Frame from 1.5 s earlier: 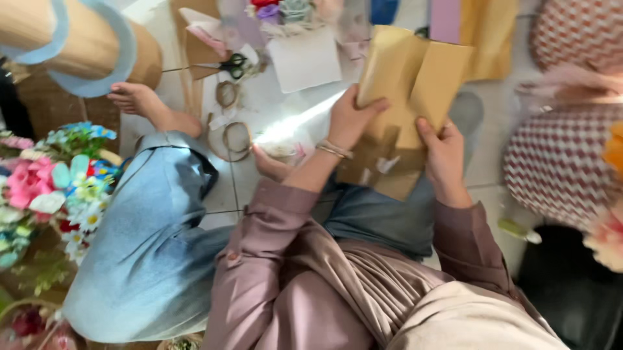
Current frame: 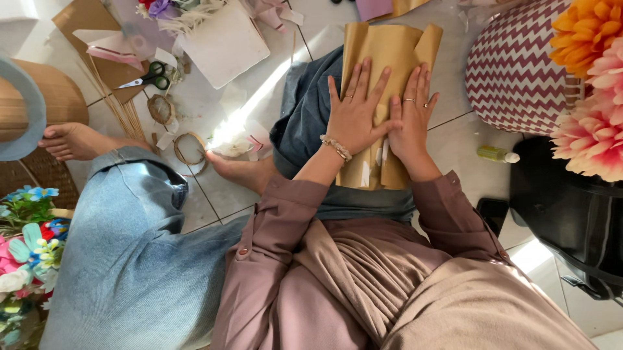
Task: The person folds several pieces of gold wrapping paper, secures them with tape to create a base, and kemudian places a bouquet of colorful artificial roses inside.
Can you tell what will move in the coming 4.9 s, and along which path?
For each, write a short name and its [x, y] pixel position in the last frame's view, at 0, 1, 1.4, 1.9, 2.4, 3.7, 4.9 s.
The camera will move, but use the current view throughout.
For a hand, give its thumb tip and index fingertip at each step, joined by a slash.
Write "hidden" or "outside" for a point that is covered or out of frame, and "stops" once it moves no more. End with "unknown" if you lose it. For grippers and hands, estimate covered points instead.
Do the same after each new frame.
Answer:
left hand: [404, 127]/[388, 75] [387, 112]/[377, 72] [375, 103]/[377, 66] [378, 141]/[381, 110] [393, 137]/[379, 106] [399, 157]/[407, 122] [399, 147]/[403, 119]
right hand: [396, 101]/[419, 74] [405, 132]/[417, 94] [388, 133]/[408, 108] [398, 137]/[407, 105] [400, 132]/[410, 102] [416, 150]/[415, 106] [397, 147]/[419, 113]

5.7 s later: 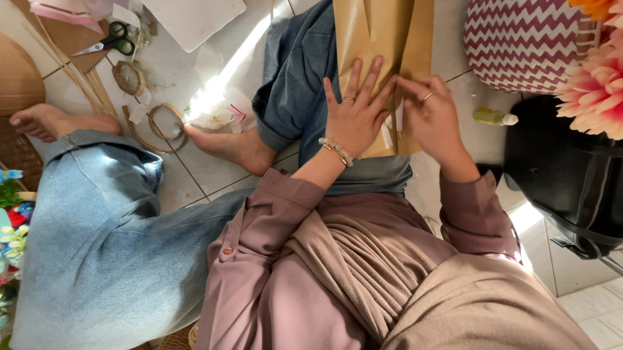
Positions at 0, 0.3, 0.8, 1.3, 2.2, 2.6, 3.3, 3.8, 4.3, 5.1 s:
folded gold wrapping paper: [384, 63] [384, 64] [385, 63] [386, 61] [381, 72] [375, 81] stops
left hand: [389, 114]/[396, 81] [391, 113]/[397, 80] [387, 113]/[396, 80] [392, 115]/[395, 77] [363, 133]/[385, 103] [361, 139]/[374, 112] [360, 139]/[380, 120] [380, 162]/[393, 118] [373, 160]/[386, 119] [378, 165]/[394, 118]
right hand: [411, 108]/[398, 84] [393, 109]/[396, 77] [429, 79]/[418, 52] [389, 103]/[411, 65] [406, 56]/[433, 30] [412, 55]/[427, 54] [434, 44]/[427, 40] [449, 46]/[467, 34] [368, 112]/[393, 65] [468, 76]/[489, 47]

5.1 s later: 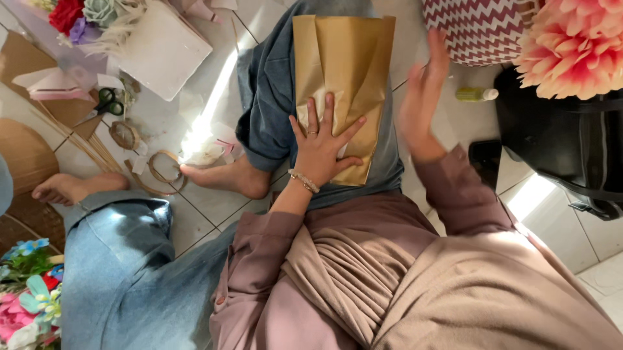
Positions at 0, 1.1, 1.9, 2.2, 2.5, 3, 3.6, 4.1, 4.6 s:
left hand: [363, 170]/[365, 124] [365, 170]/[359, 122] [344, 129]/[334, 95] [344, 127]/[330, 93] [330, 137]/[329, 92] [347, 138]/[325, 97] [344, 135]/[330, 98] [343, 137]/[328, 98] [351, 138]/[328, 95]
right hand: [419, 71]/[434, 40] [393, 97]/[412, 61] [329, 153]/[346, 107] [339, 147]/[354, 106] [347, 140]/[353, 106] [355, 140]/[355, 105] [352, 154]/[358, 120] [357, 146]/[362, 112] [349, 151]/[362, 112]

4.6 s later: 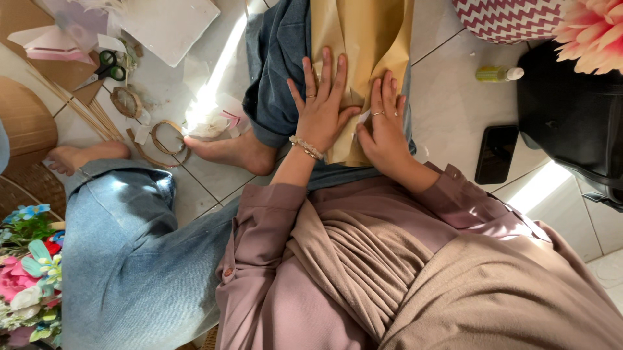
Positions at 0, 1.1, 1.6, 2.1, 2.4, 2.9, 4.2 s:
folded gold wrapping paper: [359, 68] [364, 63] [354, 65] [351, 70] [342, 66] [350, 65] [349, 69]
left hand: [364, 114]/[344, 65] [336, 90]/[321, 82] [336, 95]/[324, 99] [320, 58]/[308, 61] [309, 43]/[303, 50] [289, 26]/[271, 17] [348, 139]/[344, 126]
right hand: [361, 127]/[379, 84] [341, 126]/[377, 88] [344, 129]/[371, 85] [340, 129]/[350, 93] [341, 130]/[350, 90] [341, 123]/[352, 87] [351, 125]/[355, 90]

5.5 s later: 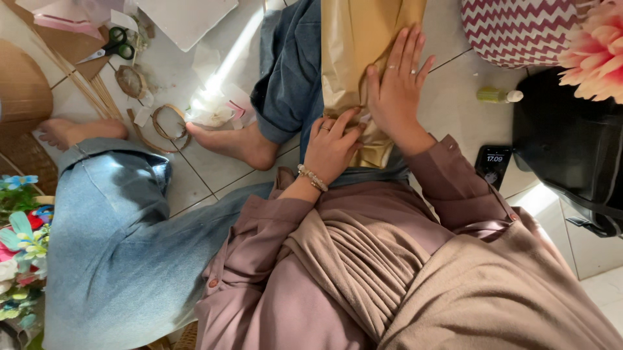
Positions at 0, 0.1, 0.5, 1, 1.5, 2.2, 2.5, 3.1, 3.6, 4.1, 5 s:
folded gold wrapping paper: [367, 71] [367, 70] [371, 74] [369, 78] [364, 83] [371, 81] [370, 79] [362, 66] [361, 74] stops
left hand: [359, 147]/[362, 136] [359, 147]/[361, 135] [366, 150]/[365, 131] [366, 138]/[360, 130] [363, 135]/[312, 98] [359, 136]/[327, 101] [355, 139]/[326, 107] [353, 131]/[319, 97] [348, 121]/[327, 104] [353, 122]/[330, 107] [354, 122]/[325, 105]
right hand: [374, 70]/[405, 37] [377, 55]/[411, 21] [400, 97]/[420, 87] [370, 132]/[392, 118] [365, 130]/[393, 120] [378, 91]/[399, 89] [406, 55]/[415, 58] [424, 47]/[423, 47] [366, 134]/[378, 124] [358, 136]/[373, 121] [357, 138]/[378, 121]

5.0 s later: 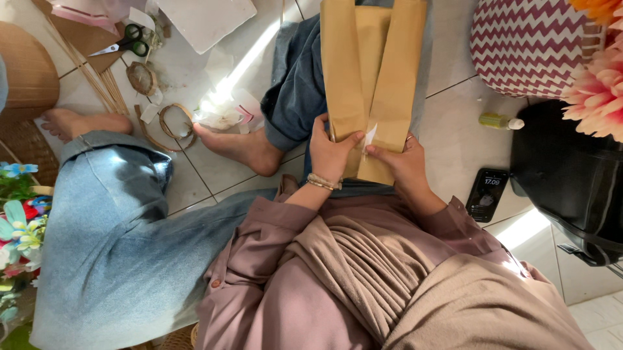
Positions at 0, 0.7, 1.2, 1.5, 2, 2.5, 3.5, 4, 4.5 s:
folded gold wrapping paper: [371, 89] [376, 92] [386, 97] [388, 99] [388, 98] [388, 96] [384, 97] [389, 97] [390, 96]
left hand: [361, 137]/[333, 118] [369, 148]/[339, 123] [366, 150]/[337, 119] [372, 152]/[338, 119] [367, 149]/[339, 118] [365, 152]/[341, 123] [368, 151]/[338, 120] [369, 152]/[340, 120] [373, 153]/[343, 118]
right hand: [363, 153]/[385, 138] [362, 154]/[385, 138] [391, 112]/[411, 108] [392, 112]/[411, 107] [414, 96]/[421, 99] [437, 73]/[441, 78] [423, 99]/[427, 100] [406, 118]/[420, 119] [412, 103]/[418, 106]

